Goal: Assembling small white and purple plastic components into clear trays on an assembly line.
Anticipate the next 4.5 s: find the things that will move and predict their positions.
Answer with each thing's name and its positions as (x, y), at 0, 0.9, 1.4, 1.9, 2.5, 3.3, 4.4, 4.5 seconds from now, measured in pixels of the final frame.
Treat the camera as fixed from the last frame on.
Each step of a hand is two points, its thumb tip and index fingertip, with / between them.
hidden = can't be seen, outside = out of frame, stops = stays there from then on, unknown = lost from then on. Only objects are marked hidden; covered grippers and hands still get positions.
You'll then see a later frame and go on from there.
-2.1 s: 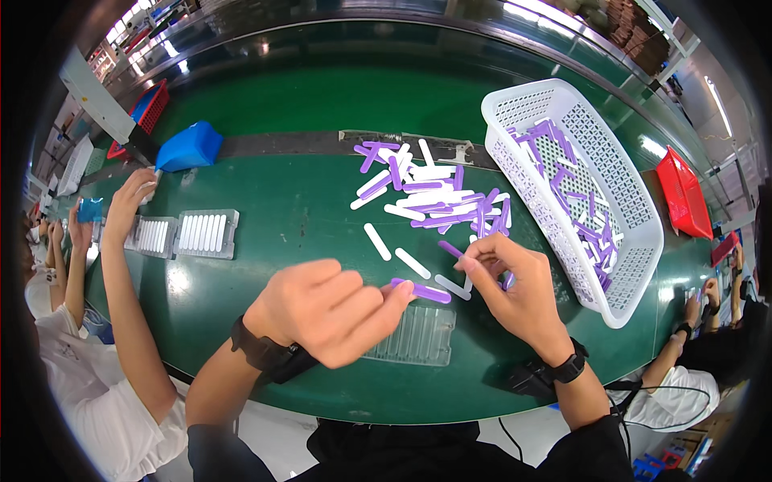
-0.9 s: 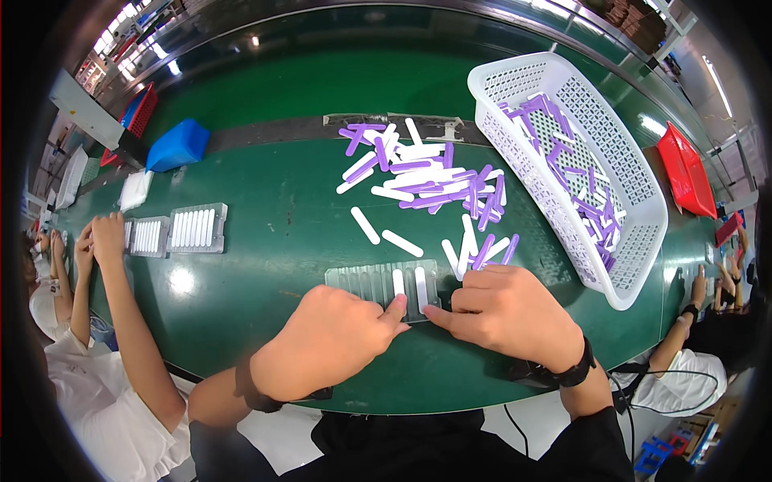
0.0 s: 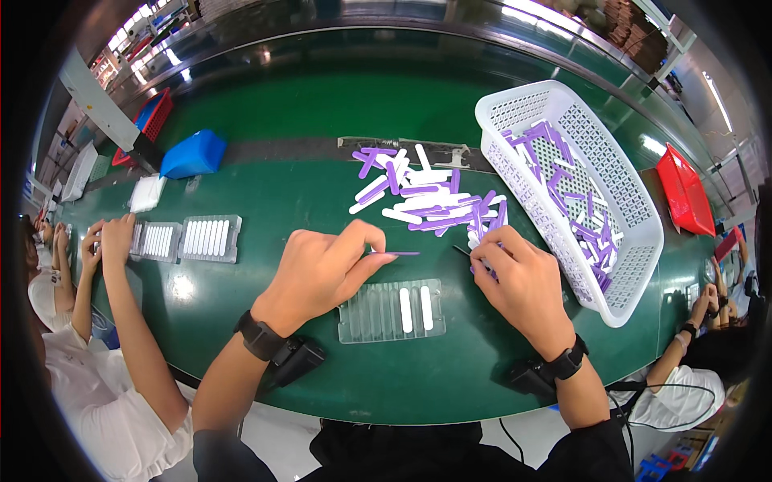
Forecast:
white and purple plastic stick: (396, 253) (416, 287) (415, 289) (390, 261) (389, 302) (393, 318) stops
white and purple plastic stick: (467, 254) (440, 272) (441, 275) (450, 263) (413, 305) (414, 316) stops
white and purple plastic stick: (375, 243) (375, 243) (375, 243) (375, 243) (375, 243) (366, 249) (419, 278) (418, 278)
white and purple plastic stick: hidden hidden hidden hidden hidden (480, 252) (440, 275) (440, 275)
left hand: (385, 258)/(372, 250) (383, 297)/(393, 295) (381, 300)/(389, 297) (372, 267)/(366, 264) (395, 318)/(389, 294) (358, 259)/(368, 251) (404, 279)/(410, 285) (404, 279)/(410, 285)
right hand: (476, 265)/(480, 261) (452, 291)/(438, 276) (453, 295)/(441, 278) (453, 282)/(448, 269) (439, 322)/(425, 309) (489, 259)/(496, 255) (445, 292)/(440, 283) (445, 292)/(440, 283)

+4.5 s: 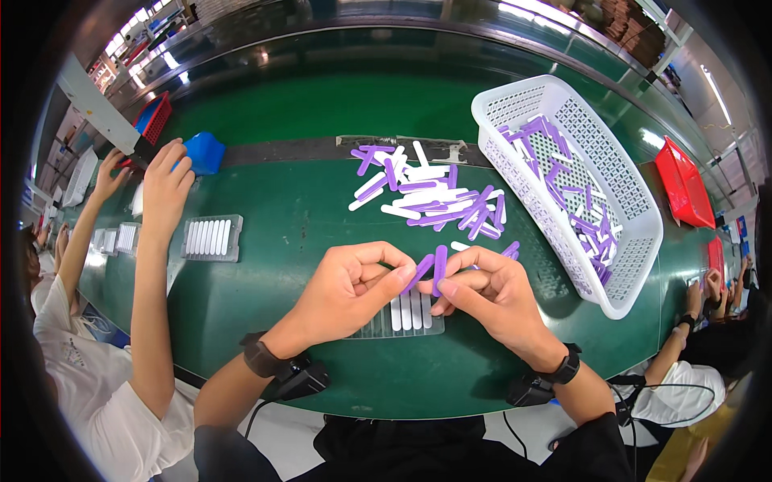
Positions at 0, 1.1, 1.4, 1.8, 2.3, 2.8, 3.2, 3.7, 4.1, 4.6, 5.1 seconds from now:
white and purple plastic stick: (417, 274) (372, 301) (370, 315) (372, 318) (372, 318) (372, 318) (372, 318) (372, 318) (372, 318) hidden hidden
white and purple plastic stick: (439, 270) (384, 310) (382, 316) (382, 316) (382, 316) (382, 316) (382, 316) (382, 316) (382, 316) hidden hidden
white and purple plastic stick: hidden hidden (363, 199) (369, 193) (384, 216) (424, 242) (425, 245) (382, 256) (328, 294) (336, 303) (343, 310)
white and purple plastic stick: hidden (468, 249) (468, 249) (468, 251) (462, 244) (454, 250) (453, 250) (452, 254) (429, 264) (381, 307) (352, 306)
left hand: (403, 274)/(410, 281) (370, 347)/(370, 316) (365, 351)/(370, 329) (356, 208)/(351, 197) (359, 217)/(358, 221) (397, 250)/(400, 253) (398, 253)/(401, 255) (376, 224)/(358, 258) (342, 263)/(333, 273) (365, 299)/(357, 289) (352, 350)/(345, 301)
right hand: (444, 286)/(439, 278) (411, 346)/(395, 321) (426, 317)/(419, 304) (475, 263)/(479, 255) (470, 254)/(472, 254) (461, 256)/(452, 252) (460, 255)/(451, 251) (460, 256)/(452, 255) (440, 275)/(436, 267) (391, 323)/(382, 311) (382, 354)/(361, 310)

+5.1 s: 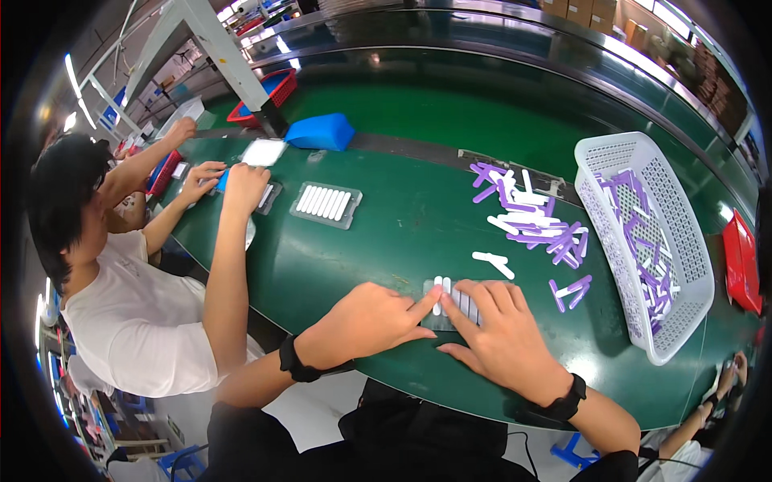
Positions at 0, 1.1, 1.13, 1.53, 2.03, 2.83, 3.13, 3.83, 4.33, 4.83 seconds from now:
clear slotted plastic tray: (461, 306) (379, 224) (378, 222) (354, 217) (338, 213) stops
clear slotted plastic tray: hidden hidden hidden hidden hidden hidden hidden (315, 279) (331, 277) (427, 334)
white and purple plastic stick: (437, 295) (357, 221) (356, 218) (335, 213) hidden hidden hidden hidden hidden hidden
white and purple plastic stick: (446, 293) (366, 221) (365, 218) (344, 214) hidden hidden hidden hidden hidden hidden
white and purple plastic stick: (489, 258) hidden hidden hidden hidden (491, 259) (492, 264) (403, 263) (339, 262) (438, 292)
white and purple plastic stick: (502, 269) hidden hidden hidden hidden (506, 274) (520, 277) (522, 274) (524, 272) (528, 270)
left hand: (427, 336)/(437, 291) (378, 343)/(378, 323) (383, 351)/(382, 326) (376, 393)/(363, 359) (340, 421)/(336, 417) (493, 272)/(495, 253) (500, 270)/(496, 253) (508, 254)/(488, 246) (339, 261)/(328, 265) (424, 282)/(422, 297)
right hand: (453, 346)/(451, 300) (393, 248)/(390, 201) (391, 246)/(388, 201) (368, 241)/(369, 195) (446, 254)/(448, 194) (511, 299)/(512, 285) (535, 288)/(537, 279) (543, 281)/(545, 277) (529, 283)/(525, 276) (530, 286)/(522, 280)

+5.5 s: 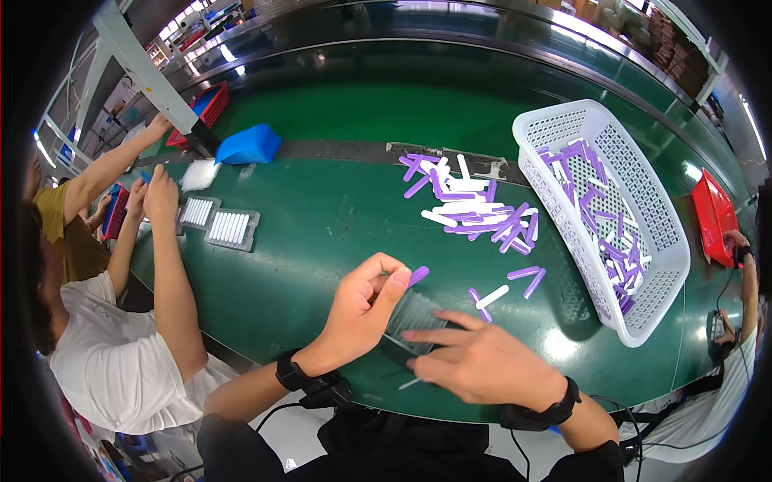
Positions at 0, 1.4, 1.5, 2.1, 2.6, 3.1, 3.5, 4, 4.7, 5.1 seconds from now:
clear slotted plastic tray: (413, 323) (418, 299) (418, 299) (422, 307) stops
white and purple plastic stick: (414, 278) (400, 288) (402, 300) (409, 308) stops
white and purple plastic stick: hidden (408, 287) (415, 287) (429, 308) stops
white and purple plastic stick: (439, 218) (439, 218) (439, 218) (438, 219) (455, 262) (475, 279) (482, 272) (490, 263) (447, 294) (451, 292)
white and purple plastic stick: hidden hidden hidden hidden hidden hidden (459, 234) (441, 250) (412, 260) (411, 289)
left hand: (404, 274)/(403, 287) (397, 338)/(404, 295) (394, 339)/(407, 300) (430, 236)/(428, 230) (446, 262)/(448, 268) (451, 273)/(455, 279) (444, 237)/(444, 225) (425, 254)/(420, 248) (402, 264)/(389, 257) (392, 324)/(389, 314)
right hand: (440, 373)/(433, 365) (436, 333)/(424, 300) (439, 332)/(429, 303) (443, 340)/(444, 335) (465, 283)/(469, 255) (480, 278)/(476, 273) (486, 265)/(489, 275) (493, 259)/(494, 267) (468, 312)/(457, 295) (469, 314)/(460, 295)

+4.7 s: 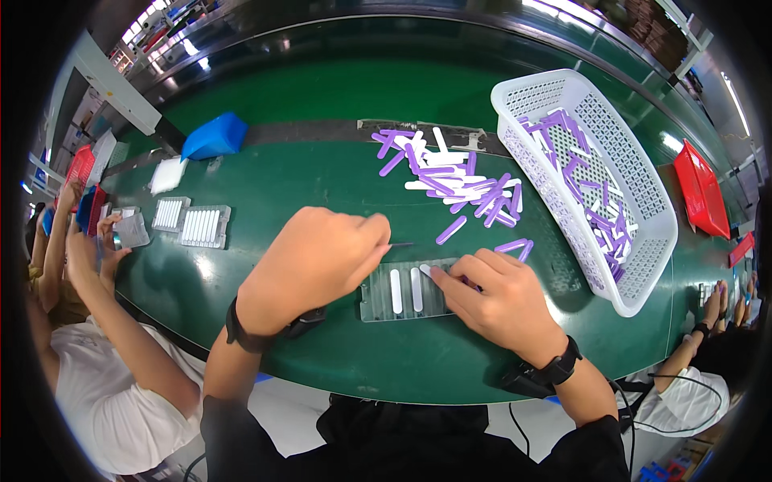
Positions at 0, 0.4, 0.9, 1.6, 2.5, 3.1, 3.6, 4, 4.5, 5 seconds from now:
white and purple plastic stick: (434, 275) (438, 273) (436, 278) (437, 293) (437, 293) (437, 293) (437, 293) (437, 293) hidden hidden
white and purple plastic stick: (396, 245) (398, 276) (408, 275) (402, 296) stops
white and purple plastic stick: hidden hidden hidden (435, 186) (399, 223) (416, 244) (425, 278) (421, 265) (430, 273) (416, 293)
white and purple plastic stick: (451, 229) (451, 229) (451, 229) (451, 230) (476, 255) (464, 250) (457, 253) (455, 256) (443, 267) (441, 293)
left hand: (384, 247)/(369, 242) (379, 311)/(375, 301) (404, 336)/(403, 293) (424, 190)/(427, 178) (394, 235)/(386, 237) (411, 252)/(407, 250) (397, 269)/(414, 270) (415, 269)/(400, 283) (426, 306)/(420, 286) (410, 319)/(408, 299)
right hand: (457, 291)/(444, 275) (458, 294)/(447, 275) (436, 328)/(443, 293) (472, 248)/(455, 220) (486, 257)/(492, 248) (466, 255)/(464, 250) (466, 260)/(463, 255) (465, 261)/(470, 257) (458, 315)/(455, 286) (459, 325)/(459, 317)

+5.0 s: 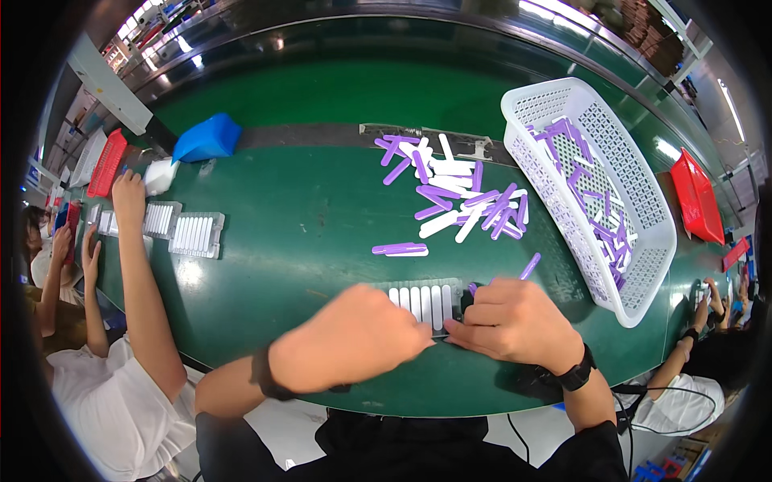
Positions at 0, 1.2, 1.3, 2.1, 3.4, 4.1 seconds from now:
clear slotted plastic tray: (413, 308) (413, 308) (413, 308) (413, 308) (362, 329) (240, 246)
white and purple plastic stick: (398, 248) (438, 250) (436, 248) (388, 209) (345, 319) hidden
white and purple plastic stick: hidden (466, 258) (469, 255) (458, 278) (351, 322) hidden
left hand: (414, 330)/(411, 310) (434, 262)/(429, 271) (431, 259)/(428, 268) (377, 223)/(375, 220) (326, 358)/(342, 335) (281, 333)/(279, 325)
right hand: (463, 336)/(463, 328) (460, 271)/(454, 250) (464, 268)/(461, 244) (467, 265)/(465, 272) (376, 347)/(355, 318) (254, 261)/(251, 227)

